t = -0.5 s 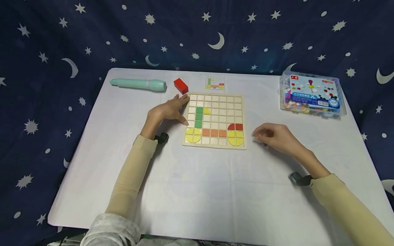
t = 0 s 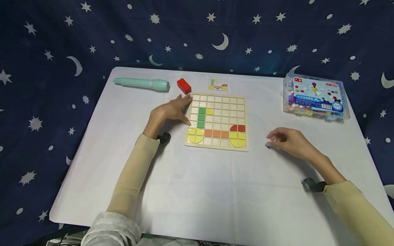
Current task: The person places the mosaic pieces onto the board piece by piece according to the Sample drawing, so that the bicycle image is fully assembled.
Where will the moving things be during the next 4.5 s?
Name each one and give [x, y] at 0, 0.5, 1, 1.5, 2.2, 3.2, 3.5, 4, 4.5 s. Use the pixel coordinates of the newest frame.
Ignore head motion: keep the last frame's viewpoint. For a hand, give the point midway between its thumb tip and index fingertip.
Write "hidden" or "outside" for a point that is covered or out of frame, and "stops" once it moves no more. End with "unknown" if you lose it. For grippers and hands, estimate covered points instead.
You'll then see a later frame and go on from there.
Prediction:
small blue mosaic piece: [268, 146] [269, 144] [270, 142] [270, 141] [267, 140] [247, 139] [237, 139] [225, 139] hidden
right hand: [271, 142] [272, 146] [273, 144] [271, 143] [269, 141] [249, 140] [240, 140] [227, 139] unknown

